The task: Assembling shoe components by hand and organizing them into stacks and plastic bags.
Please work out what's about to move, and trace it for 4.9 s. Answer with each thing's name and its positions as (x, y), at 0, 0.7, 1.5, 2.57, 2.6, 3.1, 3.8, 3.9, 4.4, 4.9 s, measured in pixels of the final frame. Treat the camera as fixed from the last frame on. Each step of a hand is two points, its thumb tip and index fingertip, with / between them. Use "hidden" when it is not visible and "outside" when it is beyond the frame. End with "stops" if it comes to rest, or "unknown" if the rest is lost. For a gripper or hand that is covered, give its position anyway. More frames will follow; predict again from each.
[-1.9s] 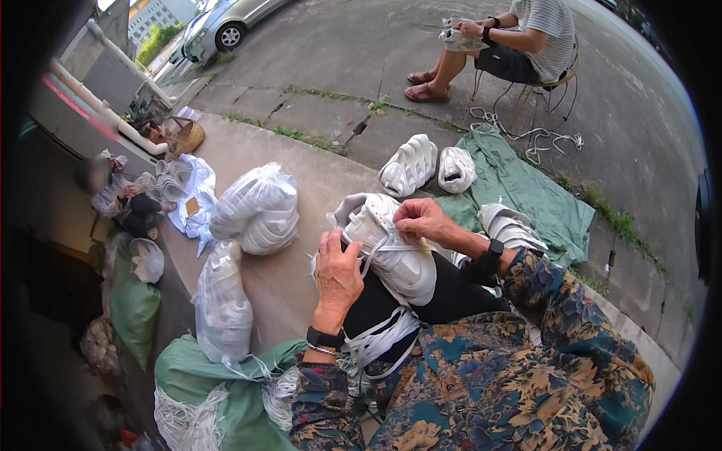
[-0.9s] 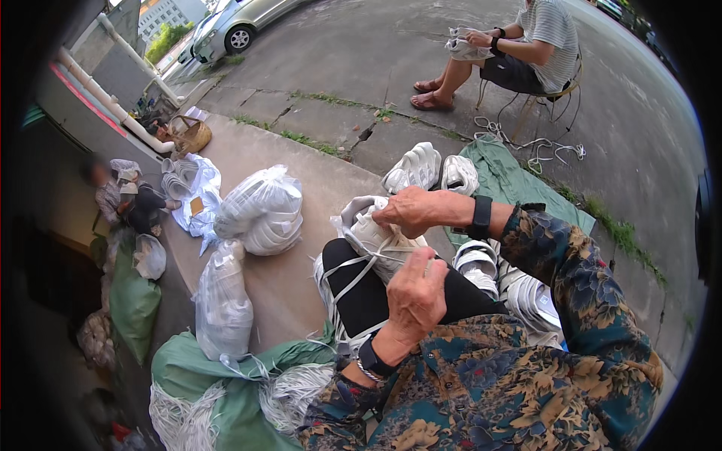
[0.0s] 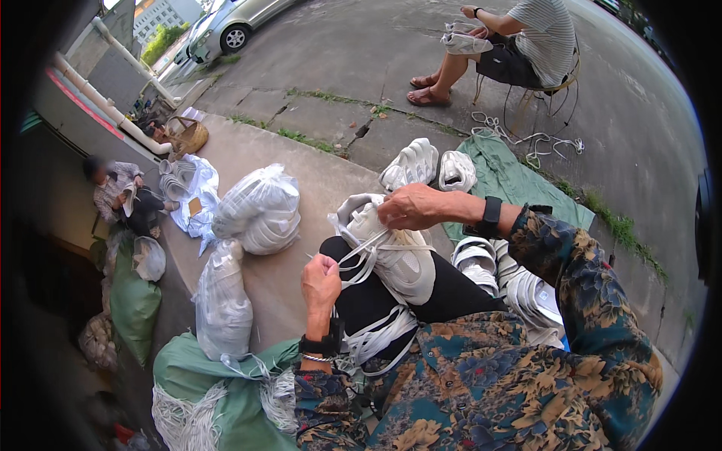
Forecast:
white sneaker upper: (393, 250) (385, 251) (393, 253) (389, 235) (389, 235) (392, 250) stops
white shoelace: (367, 247) (378, 250) (382, 252) (374, 252) (372, 249) (379, 249) (383, 247) stops
left hand: (337, 264)/(336, 264) (362, 240)/(360, 237) (369, 240)/(367, 240) (368, 330)/(369, 319) (369, 328)/(370, 317) (361, 243)/(358, 238) (365, 246)/(360, 236) (365, 247)/(360, 234) (368, 244)/(363, 242) (371, 237)/(368, 238)
right hand: (390, 224)/(388, 220) (377, 224)/(374, 222) (383, 233)/(386, 228) (331, 320)/(331, 311) (329, 310)/(328, 301) (379, 224)/(368, 217) (381, 228)/(371, 219) (382, 229)/(371, 219) (381, 228)/(381, 221) (387, 227)/(386, 219)

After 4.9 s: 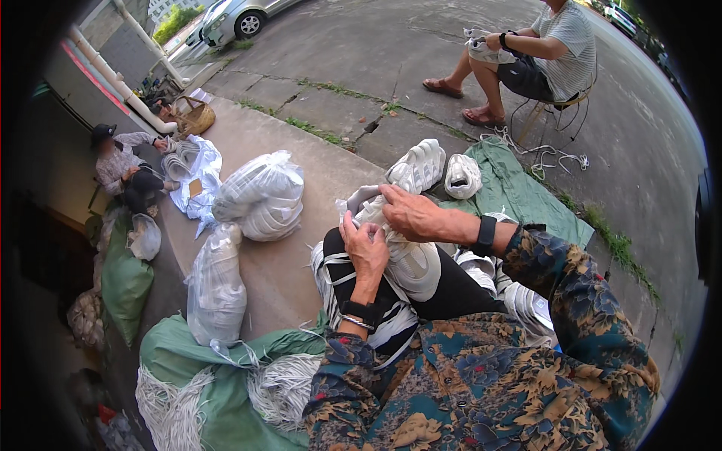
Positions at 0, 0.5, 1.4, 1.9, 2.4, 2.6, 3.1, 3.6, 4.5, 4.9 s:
white shoelace: (391, 240) (389, 236) (390, 229) (382, 237) (384, 233) (385, 234) (386, 224) (386, 229) (373, 236) (388, 238)
left hand: (378, 230)/(375, 230) (369, 251)/(362, 247) (329, 282)/(320, 276) (375, 258)/(371, 257) (370, 245)/(366, 230) (373, 236)/(369, 233) (370, 235)/(366, 234) (368, 237)/(363, 233) (367, 237)/(359, 237) (370, 233)/(364, 234)
right hand: (396, 221)/(395, 213) (404, 185)/(401, 188) (502, 130)/(499, 137) (399, 232)/(399, 227) (397, 223)/(398, 219) (397, 222)/(399, 218) (410, 184)/(413, 178) (405, 195)/(405, 189) (382, 226)/(379, 222) (395, 226)/(389, 220)

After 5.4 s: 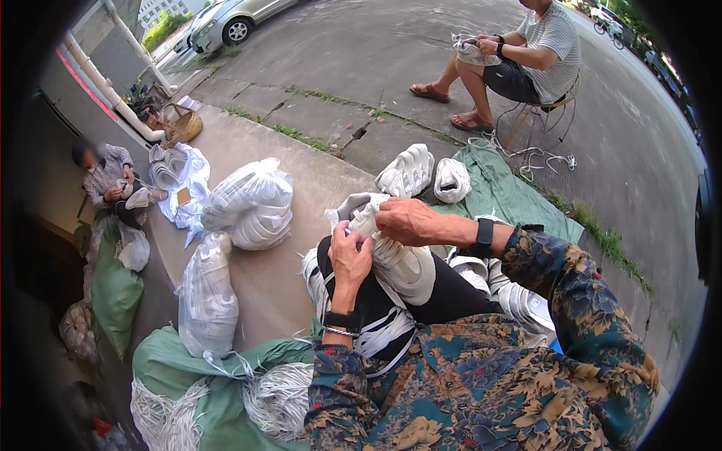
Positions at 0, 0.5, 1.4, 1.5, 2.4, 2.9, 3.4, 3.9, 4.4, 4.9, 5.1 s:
left hand: (369, 240)/(363, 241) (371, 239)/(364, 239) (370, 238)/(364, 239) (371, 237)/(364, 238) (372, 245)/(357, 246) (344, 263)/(335, 263) (306, 272)/(314, 270) (245, 372)/(246, 375) (263, 358)/(267, 354) (354, 255)/(360, 257) (353, 252)/(357, 255)
right hand: (386, 232)/(385, 226) (381, 224)/(390, 219) (383, 224)/(392, 216) (385, 223)/(392, 218) (386, 229)/(396, 221) (416, 191)/(413, 183) (553, 149)/(550, 145) (465, 192)/(463, 193) (392, 217)/(388, 209) stops

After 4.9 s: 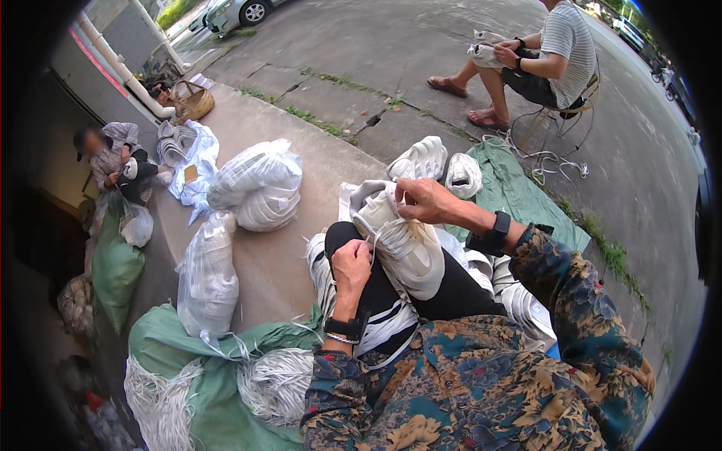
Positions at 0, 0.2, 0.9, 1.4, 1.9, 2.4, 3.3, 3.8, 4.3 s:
white shoelace: (386, 229) (386, 225) (371, 251) (366, 254) (365, 253) (387, 237) (384, 226) (386, 231) (362, 231)
left hand: (364, 242)/(370, 245) (363, 239)/(367, 243) (364, 232)/(365, 245) (364, 238)/(359, 219) (362, 242)/(359, 223) (380, 225)/(375, 216) (375, 215)/(375, 215) (390, 213)/(386, 213) (303, 257)/(303, 258)
right hand: (405, 208)/(403, 198) (405, 209)/(407, 198) (362, 234)/(361, 225) (359, 234)/(360, 227) (361, 232)/(359, 228) (382, 219)/(377, 208) (387, 211)/(380, 207) (396, 214)/(391, 208) (384, 201)/(380, 198)

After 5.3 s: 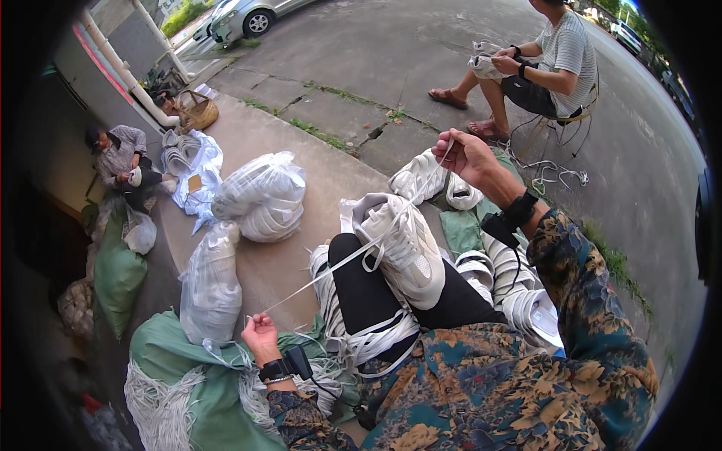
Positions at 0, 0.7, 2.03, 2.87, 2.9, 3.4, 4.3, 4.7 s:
white shoelace: (378, 238) (399, 225) (394, 234) (389, 238) (390, 238) (392, 239) (377, 259) (377, 259)
left hand: (250, 310)/(255, 309) (374, 263)/(373, 255) (262, 284)/(266, 277) (366, 250)/(372, 255) (366, 249)/(372, 255) (368, 249)/(370, 257) (362, 251)/(363, 234) (359, 251)/(357, 241)
right hand: (454, 130)/(444, 136) (510, 90)/(503, 94) (568, 164)/(563, 165) (409, 216)/(408, 217) (409, 217)/(408, 217) (404, 215)/(399, 211) (367, 240)/(370, 237) (371, 240)/(372, 237)

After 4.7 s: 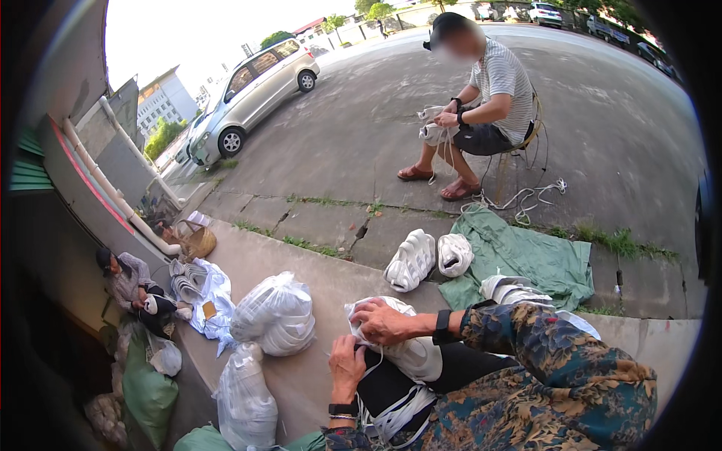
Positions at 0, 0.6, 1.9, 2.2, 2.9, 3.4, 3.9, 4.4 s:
white shoelace: (379, 351) (389, 333) (397, 328) (400, 328) (354, 360) (383, 324) (381, 328) (385, 322)
left hand: (362, 349)/(358, 341) (379, 334)/(380, 338) (387, 315)/(386, 313) (392, 316)/(390, 317) (319, 365)/(318, 368) (322, 355)/(325, 354) (307, 403)/(311, 401) (361, 338)/(367, 339)
right hand: (370, 337)/(370, 334) (389, 320)/(372, 314) (398, 309)/(393, 307) (402, 310)/(396, 308) (361, 353)/(358, 346) (397, 227)/(394, 238) (404, 235)/(400, 246) (432, 204)/(427, 211)

